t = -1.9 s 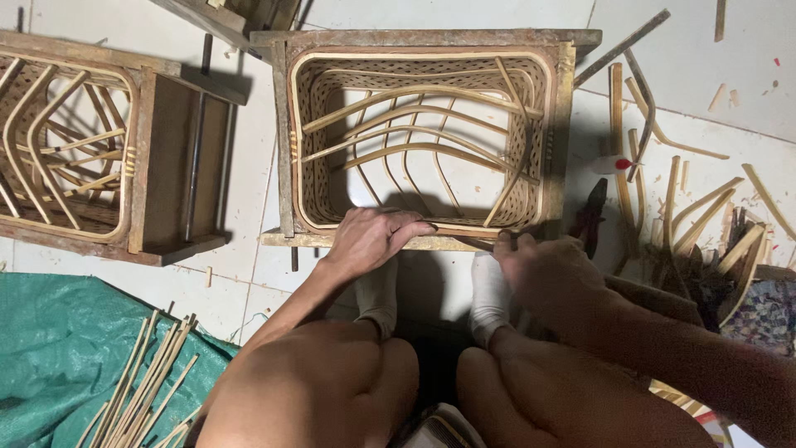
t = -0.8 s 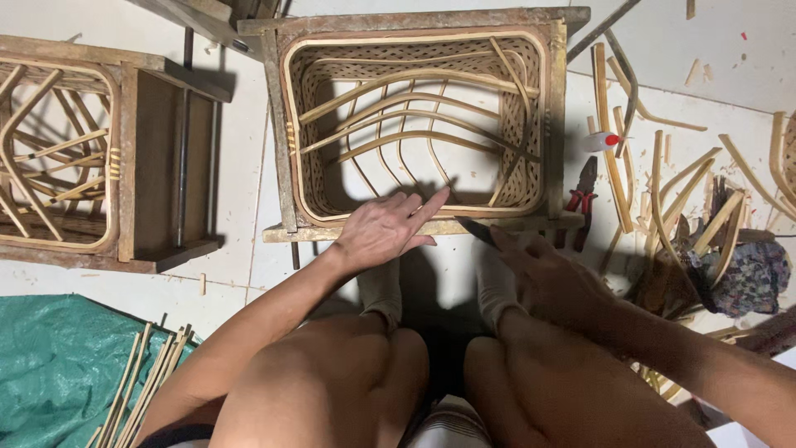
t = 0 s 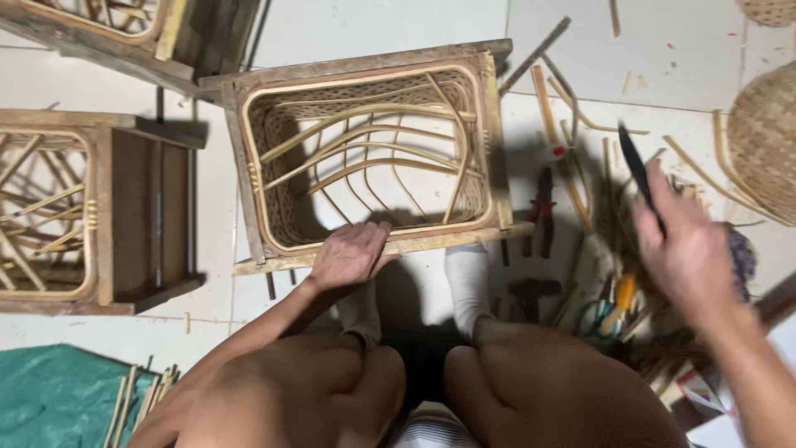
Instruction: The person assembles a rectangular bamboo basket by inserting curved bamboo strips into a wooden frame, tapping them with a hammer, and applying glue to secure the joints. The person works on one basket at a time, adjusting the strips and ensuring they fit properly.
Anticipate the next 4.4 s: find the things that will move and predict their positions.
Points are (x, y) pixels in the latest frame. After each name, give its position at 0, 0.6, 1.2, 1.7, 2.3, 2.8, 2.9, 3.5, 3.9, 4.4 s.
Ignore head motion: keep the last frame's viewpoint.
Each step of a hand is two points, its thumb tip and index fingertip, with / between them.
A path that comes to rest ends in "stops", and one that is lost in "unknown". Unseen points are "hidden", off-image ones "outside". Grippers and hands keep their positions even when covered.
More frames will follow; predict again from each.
rectangular bamboo basket in wooden frame: (368, 158) (393, 165) (396, 165) (381, 167) (371, 168) (380, 166) (382, 156) (364, 151) stops
dark-bladed knife: (638, 172) (602, 216) (569, 257) stops
red-handled pliers: (541, 212) (541, 212) (541, 212) (541, 212) (543, 218) (547, 183) (468, 201) (294, 227) (279, 225) (258, 230)
left hand: (396, 257)/(385, 226) (371, 245)/(372, 240) (375, 262)/(358, 225) (368, 277)/(354, 233) (291, 261)/(302, 269) (292, 256)/(297, 273) (290, 256)/(297, 274) (286, 257)/(286, 281) (291, 256)/(289, 283) (295, 257)/(290, 285)
right hand: (639, 206)/(651, 163) (555, 244)/(546, 225) (386, 265)/(381, 231) (403, 264)/(399, 217) (531, 233)/(542, 225) (554, 232)/(540, 205) (495, 231)/(465, 207) (337, 225)/(337, 222) (321, 226)/(326, 223) (321, 247)/(327, 237)

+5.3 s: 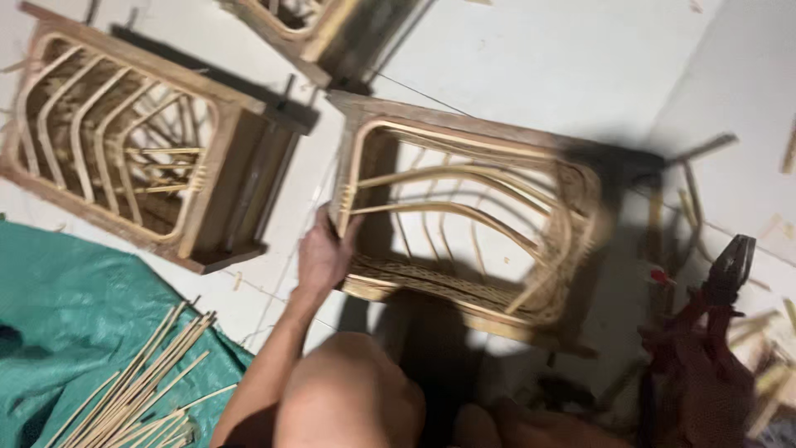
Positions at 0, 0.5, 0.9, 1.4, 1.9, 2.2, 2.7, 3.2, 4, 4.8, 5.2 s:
rectangular bamboo basket in wooden frame: (466, 224) (410, 214) (447, 215) (431, 208) (410, 213) (415, 214) (422, 208) (434, 220) (427, 210) (400, 180) (425, 185)
red-handled pliers: (715, 299) (587, 319) (592, 317) (612, 284) (550, 213) (556, 206) (563, 205) (573, 212) (566, 208) (583, 306) (627, 370)
left hand: (359, 219)/(333, 206) (360, 259)/(387, 245) (440, 317)/(451, 261) (534, 142)/(534, 110) (530, 165)/(549, 136) (529, 166)/(556, 133) (536, 161)/(554, 128) (536, 158)/(554, 132) (538, 159)/(550, 126) (457, 133)/(418, 103) (433, 125)/(425, 65)
right hand: (649, 332)/(652, 312) (574, 339)/(582, 348) (575, 338)/(595, 343) (589, 345)/(575, 322) (535, 257)/(521, 239) (550, 231)/(524, 225) (553, 236)/(535, 241) (565, 236)/(548, 233) (556, 237)/(540, 243) (558, 326)/(560, 319) (601, 378)/(620, 357)

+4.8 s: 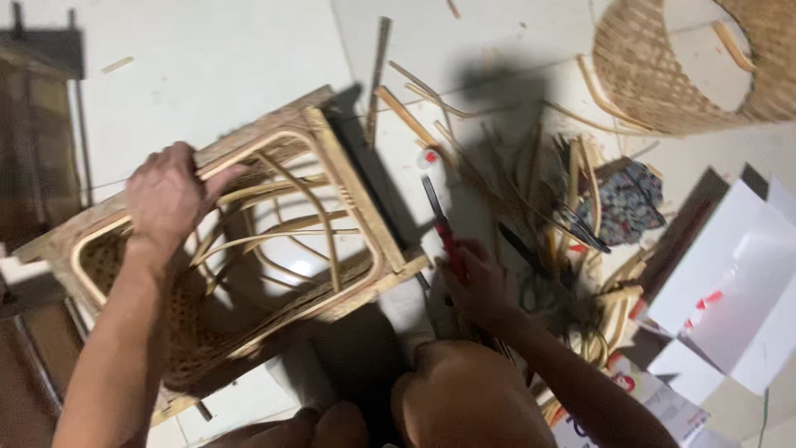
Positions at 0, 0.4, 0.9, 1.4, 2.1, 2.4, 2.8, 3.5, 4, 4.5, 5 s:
rectangular bamboo basket in wooden frame: (230, 249) (262, 233) (273, 245) (257, 254) (220, 259) (212, 254) (198, 245) (199, 244) (240, 241) (278, 227) (270, 229)
red-handled pliers: (445, 234) (524, 249) (385, 215) (483, 172) (446, 239) stops
curved bamboo strip: hidden hidden hidden hidden hidden hidden (504, 158) (528, 143) (451, 160) (312, 190) (275, 220)
left hand: (238, 177)/(186, 176) (214, 185)/(161, 142) (222, 191)/(172, 133) (226, 194)/(168, 128) (219, 190)/(177, 136) (221, 339)/(233, 309) (201, 336)/(220, 314) (221, 336)/(236, 310) (282, 314)/(292, 290) (312, 308)/(308, 295) (321, 328)/(316, 302)
right hand: (441, 264)/(443, 255) (515, 268)/(519, 240) (416, 257)/(395, 239) (481, 228)/(477, 202) (465, 236)/(471, 232) (522, 153)/(541, 148) (507, 159)/(514, 167) (514, 163)/(527, 164) (482, 140)/(496, 139) (322, 139)/(306, 108) (254, 173)/(241, 144)

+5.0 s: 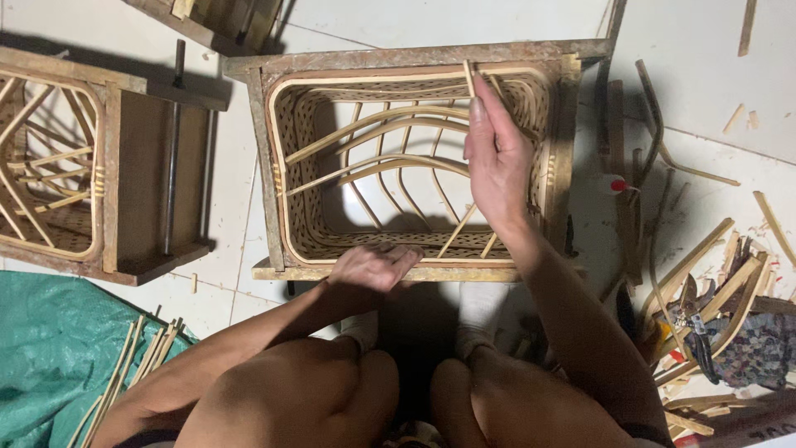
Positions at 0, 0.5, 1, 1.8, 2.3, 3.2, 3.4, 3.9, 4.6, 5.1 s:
rectangular bamboo basket in wooden frame: (410, 165) (410, 174) (391, 161) (375, 158) (350, 136) (385, 141) (390, 141) (390, 140) (398, 156) (414, 165)
curved bamboo strip: (483, 168) (473, 168) (462, 176) (462, 160) stops
curved bamboo strip: hidden hidden hidden hidden hidden hidden hidden (667, 404) outside (439, 172)
left hand: (401, 276)/(410, 252) (434, 120)/(411, 62) (422, 100)/(385, 74) (362, 256)/(363, 225) (331, 228)/(347, 215) (375, 250)/(371, 218) (378, 253)/(372, 221) (376, 250)/(370, 214) (395, 269)/(376, 242) (388, 281)/(381, 243)
right hand: (476, 114)/(476, 80) (456, 124)/(454, 100) (450, 130)/(435, 106) (756, 268)/(757, 266) (676, 316)/(682, 313) (646, 363)/(659, 370) (664, 374)/(668, 377) (637, 393)/(643, 402) (795, 294)/outside (431, 107)/(440, 65)

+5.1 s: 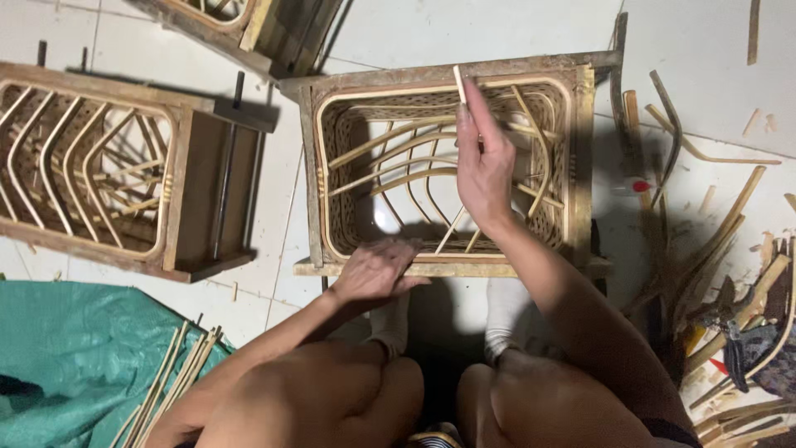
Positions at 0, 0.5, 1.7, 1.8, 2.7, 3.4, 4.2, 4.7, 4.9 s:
rectangular bamboo basket in wooden frame: (445, 171) (442, 166) (431, 173) (422, 161) (410, 146) (402, 150) (423, 172) (431, 163) (440, 163)
curved bamboo strip: (478, 168) (461, 161) (451, 179) (438, 165) stops
curved bamboo strip: hidden hidden hidden hidden (697, 406) (778, 346) (464, 164) (415, 160) (416, 157)
left hand: (423, 278)/(414, 244) (421, 276)/(408, 252) (389, 110)/(434, 86) (391, 147)/(406, 119) (371, 254)/(366, 215) (380, 260)/(371, 225) (393, 292)/(386, 242) (382, 255)/(389, 234) (371, 277)/(367, 244)
right hand: (466, 113)/(473, 77) (448, 114)/(450, 83) (441, 163)/(443, 126) (494, 198)/(506, 163) (683, 416)/(695, 427) (769, 357)/(779, 357) (447, 62)/(447, 35) (381, 98)/(388, 66) (383, 94)/(391, 61)

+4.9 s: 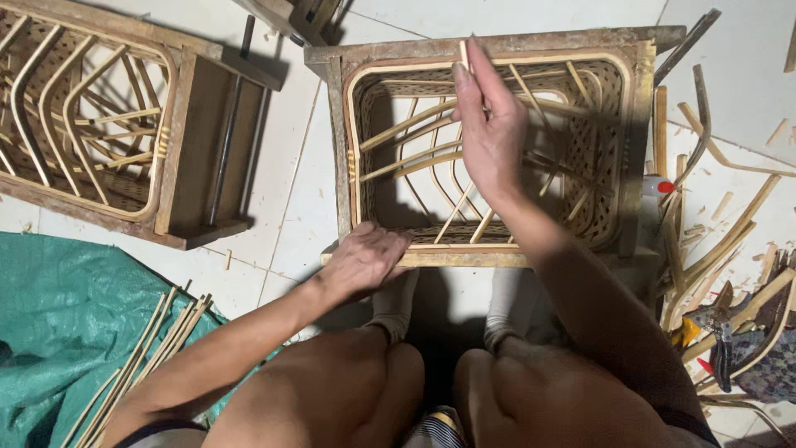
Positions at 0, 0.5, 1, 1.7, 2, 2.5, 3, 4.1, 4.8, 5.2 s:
rectangular bamboo basket in wooden frame: (488, 154) (488, 162) (484, 158) (465, 157) (430, 149) (430, 139) (461, 159) (454, 148) (466, 145) (458, 156)
black hammer: (565, 341) (565, 341) (565, 341) (565, 341) (565, 341) (573, 343) hidden (478, 251) (464, 186) (502, 22)
curved bamboo strip: (479, 149) (470, 162) (470, 164) (443, 152) stops
left hand: (409, 268)/(406, 233) (402, 144)/(405, 117) (399, 79)/(451, 67) (400, 260)/(416, 226) (352, 235)/(391, 237) (347, 225)/(384, 233) (389, 259)/(416, 249) (390, 246)/(405, 232) (328, 179)/(313, 148) (411, 87)/(386, 22)
right hand: (460, 80)/(470, 43) (452, 109)/(454, 83) (448, 108)/(450, 88) (665, 196)/(672, 184) (621, 312)/(628, 305) (585, 327)/(606, 320) (553, 416)/(562, 394) (500, 288)/(497, 258) (482, 217)/(473, 192) (523, 46)/(510, 73)

